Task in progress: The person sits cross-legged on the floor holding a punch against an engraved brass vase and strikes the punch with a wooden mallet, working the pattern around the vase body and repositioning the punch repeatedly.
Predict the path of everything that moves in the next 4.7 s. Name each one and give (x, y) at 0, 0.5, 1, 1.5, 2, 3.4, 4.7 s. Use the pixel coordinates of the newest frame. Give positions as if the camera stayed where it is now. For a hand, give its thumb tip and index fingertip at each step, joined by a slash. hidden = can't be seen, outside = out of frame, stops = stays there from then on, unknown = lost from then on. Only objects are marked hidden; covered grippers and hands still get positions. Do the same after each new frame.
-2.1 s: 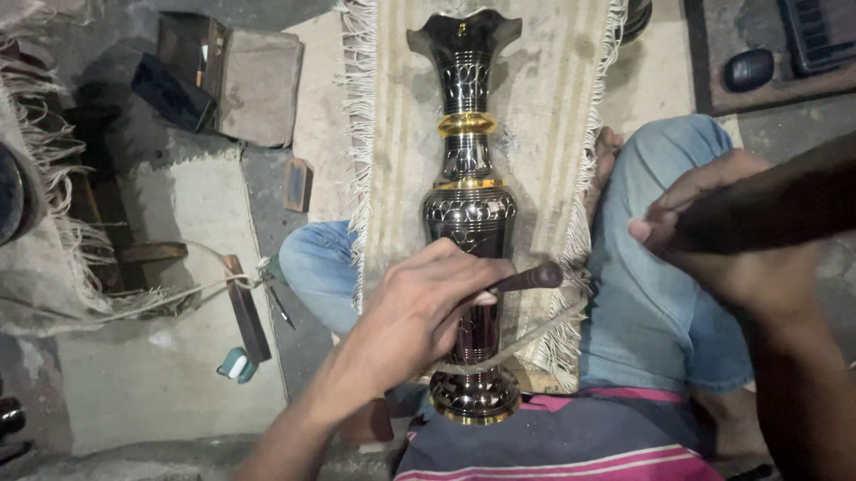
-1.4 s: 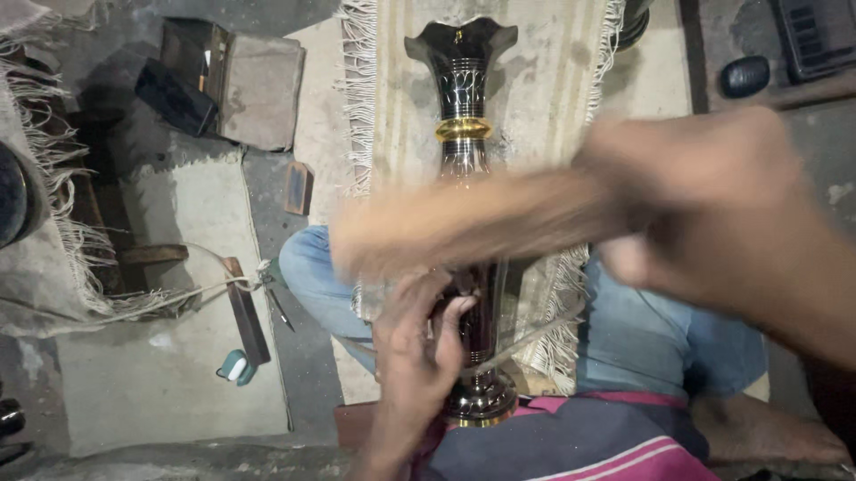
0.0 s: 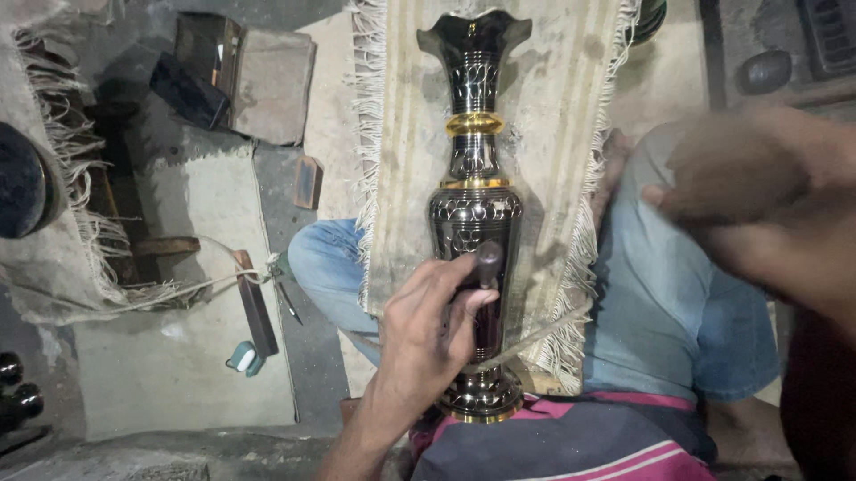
wooden mallet stick: (736, 174) (768, 207) (692, 284) (761, 361) (729, 290) (777, 220) (557, 227)
dark metal punch: (487, 266) (511, 266) (552, 294) (552, 336) (497, 266) (524, 290) (459, 300)
left hand: (479, 292)/(473, 256) (486, 294)/(500, 254) (479, 312)/(541, 274) (478, 316)/(552, 313) (487, 297)/(489, 250) (491, 310)/(516, 275) (477, 308)/(464, 286)
right hand: (690, 220)/(681, 164) (681, 254)/(694, 215) (679, 302)/(700, 282) (665, 303)/(689, 304) (657, 294)/(681, 278) (664, 258)/(675, 217) (648, 240)/(627, 183)

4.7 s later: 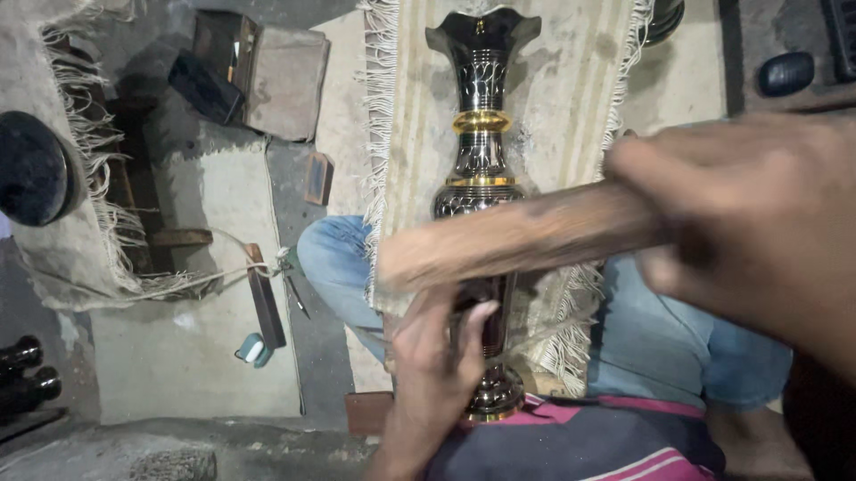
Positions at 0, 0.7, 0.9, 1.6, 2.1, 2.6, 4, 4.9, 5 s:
wooden mallet stick: (562, 227) (768, 232) (762, 259) (678, 347) (769, 233) (494, 262) (686, 277) (760, 377) (682, 355)
dark metal punch: (463, 297) (525, 283) (553, 294) (561, 338) (508, 295) (451, 321) (543, 290) (567, 350) (565, 350)
left hand: (481, 305)/(468, 282) (498, 310)/(514, 271) (490, 321)/(532, 281) (487, 326)/(564, 310) (482, 314)/(500, 281) (465, 318)/(461, 303) (493, 322)/(525, 281) (518, 320)/(585, 327) (519, 325)/(572, 331)
right hand: (652, 242)/(631, 185) (686, 269)/(691, 248) (659, 275)/(682, 263) (661, 308)/(691, 308) (676, 282)/(675, 237) (592, 256)/(559, 183) (684, 293)/(697, 246) (661, 329)/(685, 325) (665, 325)/(690, 315)

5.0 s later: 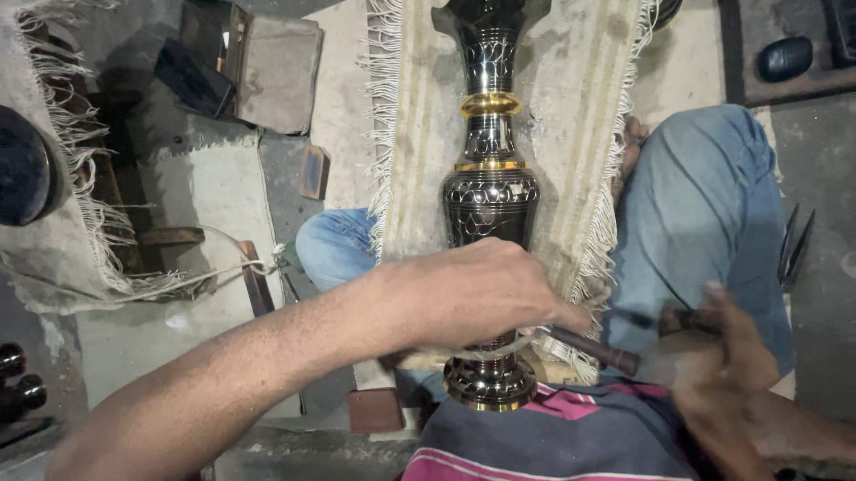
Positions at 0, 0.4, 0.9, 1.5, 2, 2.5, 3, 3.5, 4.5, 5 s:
wooden mallet stick: (689, 347) (701, 345) (783, 271) (551, 216) (414, 297) (566, 246) (459, 282) (382, 303) (801, 244) (746, 315)
dark metal punch: (582, 343) (579, 339) (555, 307) (467, 295) (470, 358) hidden hidden hidden (532, 323) (540, 333)
left hand: (534, 318)/(589, 324) (517, 312)/(593, 316) (493, 313)/(536, 288) (478, 310)/(478, 301) (485, 322)/(473, 327) (508, 343)/(499, 328) (469, 333)/(434, 304) (469, 332)/(457, 321) (476, 335)/(525, 292) (472, 328)/(536, 307)
right hand: (671, 317)/(697, 308) (685, 317)/(718, 297) (688, 293)/(708, 207) (671, 227)/(617, 166) (508, 233)/(465, 191) (498, 331)/(401, 297) (471, 331)/(383, 275) (489, 297)/(387, 254) (751, 293)/(784, 223) (761, 304)/(789, 262)

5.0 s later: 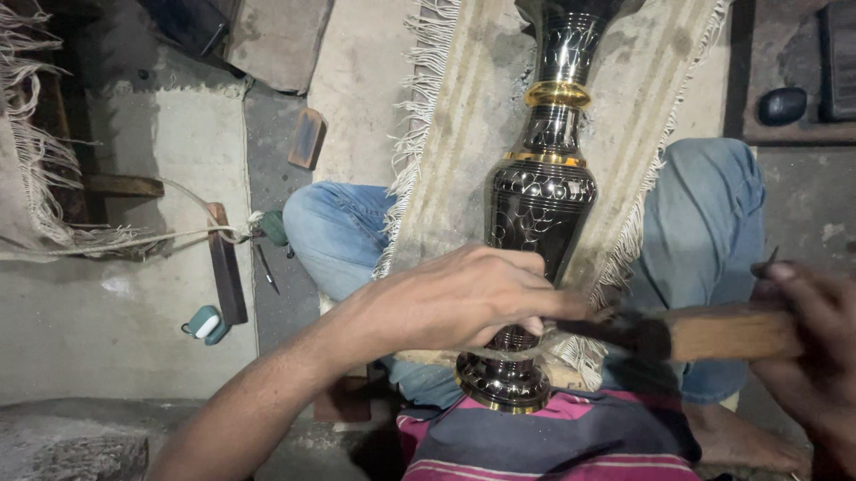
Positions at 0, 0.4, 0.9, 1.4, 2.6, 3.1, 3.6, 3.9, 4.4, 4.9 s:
wooden mallet stick: (742, 334) (788, 245) (787, 263) (621, 195) (597, 147) (705, 155) (624, 229) (577, 264) (545, 276) (627, 245)
dark metal punch: (595, 330) (570, 310) (576, 322) (503, 291) (442, 74) (428, 180) (466, 315) (460, 314) (476, 354) (524, 307)
left hand: (518, 318)/(595, 305) (525, 322)/(555, 293) (518, 324)/(567, 298) (500, 314)/(511, 310) (477, 88)/(453, 71) (482, 211)/(460, 185) (497, 321)/(483, 307) (492, 320)/(474, 307) (490, 332)/(486, 331) (507, 331)/(514, 289)
right hand: (756, 325)/(788, 292) (735, 249)/(783, 196) (731, 289)/(759, 224) (694, 241)/(644, 185) (567, 236)/(615, 179) (621, 229)/(655, 171) (621, 276)/(644, 196) (664, 262)/(599, 187) (655, 287)/(567, 187) (695, 274)/(661, 182)

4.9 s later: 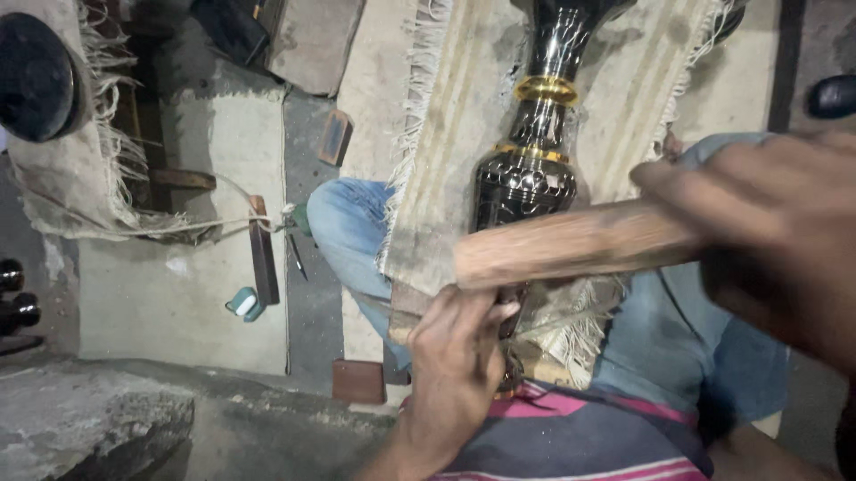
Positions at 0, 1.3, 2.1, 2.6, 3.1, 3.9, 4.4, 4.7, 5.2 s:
wooden mallet stick: (615, 240) (758, 328) (674, 284) (490, 256) (498, 264) (431, 256) (597, 190) (613, 196) (684, 251)
dark metal punch: (506, 297) (587, 331) (517, 300) (473, 314) (444, 333) (460, 317) (489, 290) (482, 286) (527, 293)
left hand: (490, 319)/(495, 279) (511, 308)/(594, 315) (494, 315)/(515, 286) (483, 318)/(482, 306) (473, 309)/(465, 296) (484, 304)/(478, 298) (490, 304)/(484, 295) (488, 308)/(483, 295) (484, 319)/(511, 283)
right hand: (688, 273)/(647, 177) (725, 320)/(787, 314) (699, 296)/(709, 240) (626, 268)/(585, 200) (600, 266)/(571, 199) (587, 243)/(538, 177) (648, 241)/(619, 166) (656, 251)/(629, 183) (731, 289)/(698, 219)

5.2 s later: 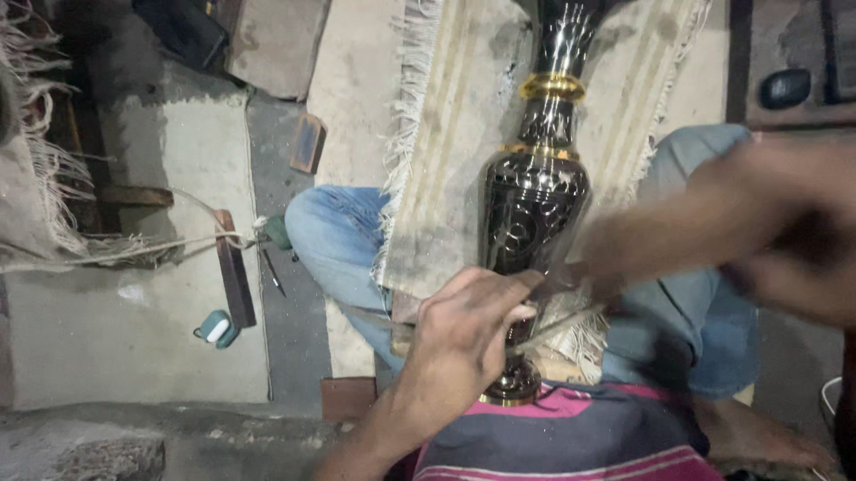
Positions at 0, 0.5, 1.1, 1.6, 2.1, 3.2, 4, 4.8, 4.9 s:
wooden mallet stick: (682, 234) (784, 279) (789, 305) (808, 331) (735, 259) (491, 184) (505, 194) (750, 249) (802, 268)
dark metal punch: (546, 286) (537, 267) (604, 326) (603, 342) (557, 295) (465, 264) (488, 276) (568, 287) (575, 288)
left hand: (503, 315)/(530, 277) (518, 303)/(536, 256) (527, 312)/(606, 302) (537, 315)/(610, 313) (505, 311)/(539, 283) (495, 286)/(480, 270) (498, 289)/(497, 282) (511, 304)/(545, 272) (508, 306)/(549, 274)
right hand: (727, 267)/(695, 203) (684, 284)/(715, 270) (741, 288)/(781, 274) (733, 295)/(754, 288) (712, 251)/(736, 225) (626, 218)/(593, 131) (634, 204)/(573, 138) (751, 291)/(752, 232) (749, 306)/(751, 243)

